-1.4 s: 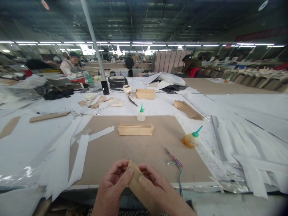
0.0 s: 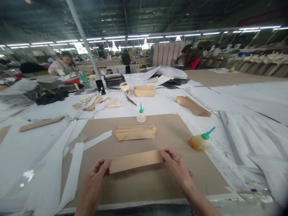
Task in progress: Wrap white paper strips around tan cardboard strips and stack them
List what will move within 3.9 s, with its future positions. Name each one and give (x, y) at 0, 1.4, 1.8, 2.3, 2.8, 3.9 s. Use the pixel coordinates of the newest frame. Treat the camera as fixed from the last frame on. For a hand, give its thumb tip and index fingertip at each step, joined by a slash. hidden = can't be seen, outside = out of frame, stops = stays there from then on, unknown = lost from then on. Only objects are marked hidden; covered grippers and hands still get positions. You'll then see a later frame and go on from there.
tan cardboard strip: (136, 161) (133, 168) (136, 169) (137, 167) (128, 168) (136, 147)
left hand: (110, 159)/(110, 163) (106, 175)/(111, 172) (140, 161)/(138, 163) (128, 164)/(126, 164) (110, 167)/(109, 161) (119, 143)/(117, 139)
right hand: (162, 148)/(160, 155) (160, 166)/(154, 164) (145, 161)/(144, 162) (147, 161)/(145, 160) (148, 161)/(145, 160) (152, 143)/(152, 145)

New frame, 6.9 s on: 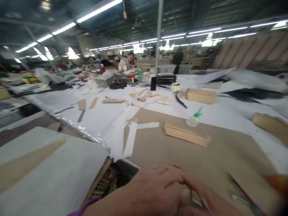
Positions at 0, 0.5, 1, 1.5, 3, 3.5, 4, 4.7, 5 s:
tan cardboard strip: (194, 197) (175, 176) (177, 175) (173, 171) stops
white paper strip: (130, 140) (130, 140) (130, 140) (128, 141) (172, 192) outside (168, 179) (169, 177) (167, 176)
left hand: (181, 198)/(181, 197) (154, 164)/(152, 166) (133, 143)/(133, 141) (131, 138)/(131, 142) unknown
right hand: (177, 208)/(166, 170) (195, 181)/(186, 168) (186, 188)/(173, 178) (176, 167)/(172, 171) (195, 178)/(181, 186) outside (212, 197)/(218, 204) (208, 195)/(212, 198) (208, 194)/(213, 200)

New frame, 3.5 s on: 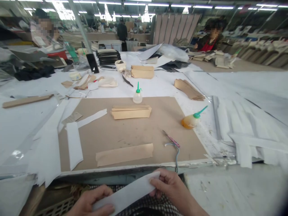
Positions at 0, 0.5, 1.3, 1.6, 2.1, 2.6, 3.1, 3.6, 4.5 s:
white paper strip: (127, 194) (120, 160) (122, 157) (121, 157) (125, 155) (127, 154) (126, 154) stops
right hand: (149, 178)/(148, 183) (151, 154)/(154, 156) (151, 152)/(153, 154) (151, 152)/(153, 154) (149, 150)/(153, 153) (148, 150)/(154, 152) (149, 148)/(149, 145) (150, 152)/(142, 151) (120, 193)/(123, 165)

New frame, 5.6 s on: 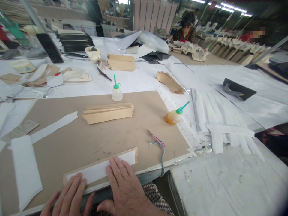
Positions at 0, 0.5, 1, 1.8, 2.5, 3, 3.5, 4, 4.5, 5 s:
left hand: (90, 191)/(87, 180) (89, 192)/(87, 180) (98, 181)/(100, 172) (125, 170)/(132, 160) (126, 170)/(133, 160) (130, 175)/(133, 163) (129, 172)/(133, 163) (130, 176)/(133, 163) (129, 174)/(133, 166) (125, 162)/(131, 155)
right hand: (97, 208)/(108, 166) (121, 188)/(129, 156) (145, 169)/(142, 161) (143, 163)/(135, 160) (143, 163)/(134, 159) (141, 162)/(134, 158) (141, 161)/(130, 156) (140, 161)/(132, 161) (139, 164)/(133, 162) (145, 157)/(135, 154)

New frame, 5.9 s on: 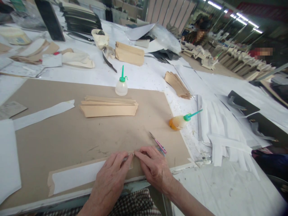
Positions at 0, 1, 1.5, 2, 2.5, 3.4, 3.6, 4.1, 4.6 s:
left hand: (119, 167)/(132, 155) (121, 166)/(132, 155) (121, 166)/(132, 155) (122, 165)/(132, 154) (124, 164)/(130, 158) (120, 166)/(129, 161) (121, 166)/(129, 160) (121, 167)/(130, 158) (123, 167)/(130, 158)
right hand: (143, 159)/(133, 154) (142, 160)/(132, 155) (140, 160)/(131, 155) (136, 161)/(134, 160) (137, 167)/(134, 164) (143, 164)/(133, 161) (140, 164)/(131, 160) (144, 162)/(133, 156) (137, 163)/(131, 158)

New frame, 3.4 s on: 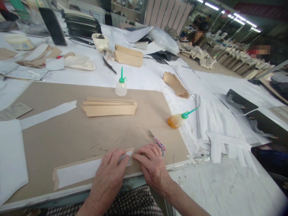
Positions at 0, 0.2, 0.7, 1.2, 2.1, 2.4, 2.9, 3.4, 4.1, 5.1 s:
tan cardboard strip: (94, 158) (94, 158) (94, 158) (94, 158) (94, 158) (94, 158) (94, 160) (94, 157) (96, 156) (100, 155)
white paper strip: (94, 168) (94, 168) (94, 168) (94, 168) (94, 168) (94, 168) (94, 167) (94, 165) (96, 165) (99, 163)
left hand: (121, 162)/(129, 157) (121, 162)/(129, 157) (122, 163)/(130, 155) (123, 163)/(130, 154) (91, 166)/(94, 160) (57, 171)/(54, 167) (65, 174)/(61, 172) unknown
right hand: (142, 160)/(133, 157) (140, 160)/(131, 157) (143, 158)/(133, 153) (137, 159)/(131, 154) (131, 157)/(131, 153) (131, 151)/(135, 146) (68, 203)/(63, 195) (64, 197)/(59, 186) (71, 187)/(54, 186) (77, 187)/(63, 188)

